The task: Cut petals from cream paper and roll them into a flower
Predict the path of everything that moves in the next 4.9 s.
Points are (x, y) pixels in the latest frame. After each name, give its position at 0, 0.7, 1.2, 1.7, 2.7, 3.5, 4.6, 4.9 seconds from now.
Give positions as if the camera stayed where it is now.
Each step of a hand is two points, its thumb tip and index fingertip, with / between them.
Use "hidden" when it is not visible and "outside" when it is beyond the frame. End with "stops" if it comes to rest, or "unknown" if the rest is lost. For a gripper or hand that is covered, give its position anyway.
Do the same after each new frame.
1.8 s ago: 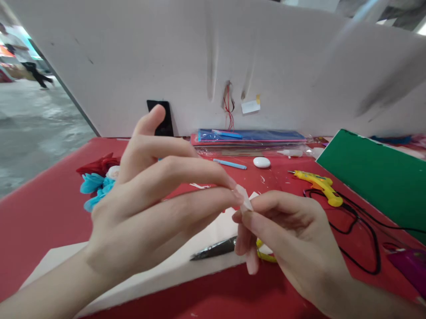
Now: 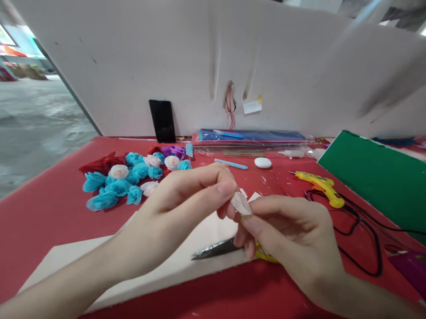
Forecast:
cream paper flower bud on wire stem: (241, 204) (232, 233) (237, 224) (245, 209) (237, 213) (238, 218) (235, 197) (233, 199)
left hand: (235, 188)/(236, 224) (240, 212)/(219, 242) (240, 205)/(229, 244) (229, 190)/(231, 222) (244, 225)/(247, 221) (245, 231)/(248, 231) (241, 194)/(241, 201) (238, 198)/(240, 203)
right hand: (236, 217)/(236, 236) (236, 238)/(233, 260) (239, 229)/(230, 245) (247, 219)/(238, 234) (245, 222)/(248, 250) (240, 231)/(253, 266) (251, 212)/(243, 212) (253, 211)/(246, 222)

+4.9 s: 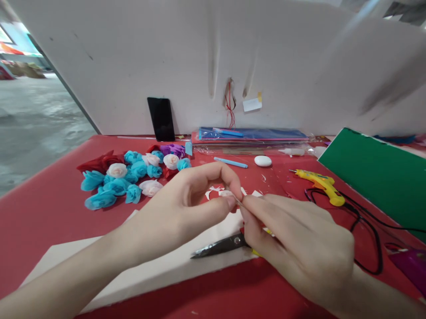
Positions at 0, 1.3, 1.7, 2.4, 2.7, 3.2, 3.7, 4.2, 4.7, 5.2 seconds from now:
cream paper flower bud on wire stem: (232, 198) (233, 201) (238, 190) (233, 186) (239, 183) (242, 185) (242, 187) (243, 193) stops
left hand: (237, 197)/(239, 202) (243, 202)/(234, 207) (239, 196)/(235, 199) (236, 192)/(230, 197) (236, 187)/(235, 197) (241, 193)/(241, 200) (242, 193)/(246, 199) (243, 199)/(243, 202) (244, 201)/(240, 207) (250, 193)/(242, 201)
right hand: (252, 210)/(245, 221) (248, 213)/(243, 232) (240, 200)/(233, 217) (240, 203)/(229, 213) (240, 194)/(222, 204) (241, 193)/(233, 213) (244, 197)/(243, 224) (244, 205)/(255, 233) (246, 209)/(255, 237) (244, 198)/(230, 239)

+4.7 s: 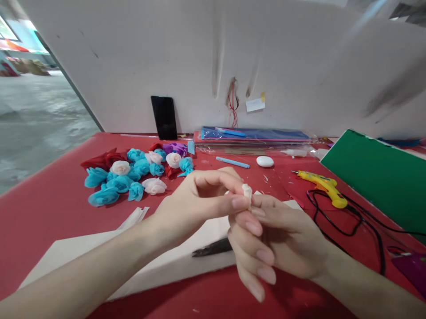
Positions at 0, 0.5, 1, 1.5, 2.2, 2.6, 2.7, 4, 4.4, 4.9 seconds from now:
cream paper flower bud on wire stem: (248, 194) (246, 193) (247, 190) (250, 193) (249, 192) (248, 187) (248, 187) (246, 187) (247, 189) (245, 181)
left hand: (250, 200)/(245, 206) (256, 192)/(247, 200) (249, 196)/(250, 200) (254, 197)/(254, 204) (248, 194)/(250, 197) (248, 194)/(250, 196) (248, 194)/(251, 197) (248, 195)/(249, 196) (248, 195)/(248, 197) (226, 178)/(237, 179)
right hand: (251, 208)/(261, 236) (250, 197)/(236, 237) (243, 206)/(247, 232) (253, 204)/(260, 241) (243, 214)/(244, 232) (250, 203)/(249, 225) (250, 202)/(248, 225) (246, 202)/(240, 221) (247, 203)/(243, 226) (244, 193)/(238, 218)

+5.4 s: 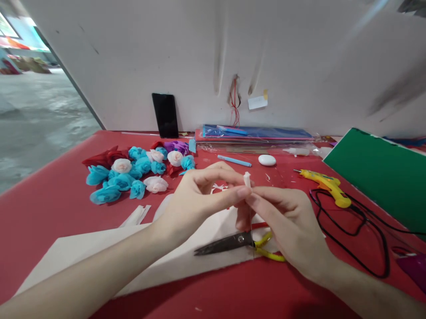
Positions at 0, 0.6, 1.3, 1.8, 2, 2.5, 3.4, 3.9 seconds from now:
cream paper flower bud on wire stem: (248, 182) (253, 191) (253, 202) (252, 188) (251, 184) (248, 185) stops
left hand: (249, 188)/(249, 194) (252, 195)/(256, 201) (257, 205)/(255, 211) (250, 190)/(256, 191) (251, 191)/(255, 197) (250, 191)/(251, 202) (252, 193)/(255, 196) (248, 191)/(251, 202)
right hand: (245, 193)/(240, 221) (252, 206)/(246, 234) (252, 222)/(269, 259) (262, 196)/(246, 214) (250, 199)/(242, 215) (252, 202)/(246, 220) (252, 202)/(247, 225) (247, 206)/(237, 219)

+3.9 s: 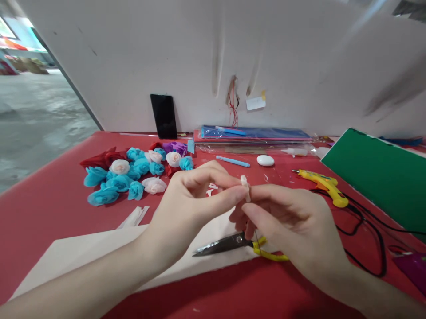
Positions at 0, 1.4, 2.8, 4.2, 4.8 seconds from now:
cream paper flower bud on wire stem: (246, 188) (250, 198) stops
left hand: (245, 192)/(247, 202) (230, 206)/(234, 208) (227, 204)/(232, 206) (232, 203)/(231, 207) (229, 205)/(232, 210)
right hand: (244, 206)/(234, 220) (249, 203)/(249, 215) stops

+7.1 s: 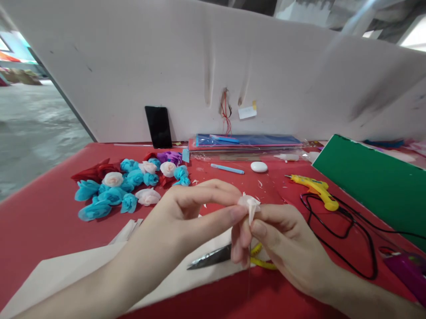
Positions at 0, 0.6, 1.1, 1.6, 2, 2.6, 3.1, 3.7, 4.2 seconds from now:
cream paper flower bud on wire stem: (252, 209) (250, 228) (240, 212) (242, 210) (250, 214) (243, 210) (241, 205) (246, 212) (241, 214)
cream paper petal: (247, 203) (257, 229) (247, 213) (248, 210) (252, 213) (247, 209) (248, 207) (247, 210) (244, 214)
left hand: (243, 209)/(249, 231) (255, 238)/(264, 245) (245, 224)/(250, 229) (246, 216)/(252, 228) (252, 223)/(258, 233) (244, 218)/(246, 233) (238, 207)/(248, 220) (238, 208)/(252, 214) (241, 216)/(244, 225)
right hand: (250, 228)/(243, 257) (257, 246)/(271, 288) (246, 230)/(240, 266) (245, 224)/(241, 254) (243, 228)/(236, 253) (239, 217)/(236, 206) (239, 215)/(240, 230) (247, 216)/(247, 237) (243, 221)/(244, 244)

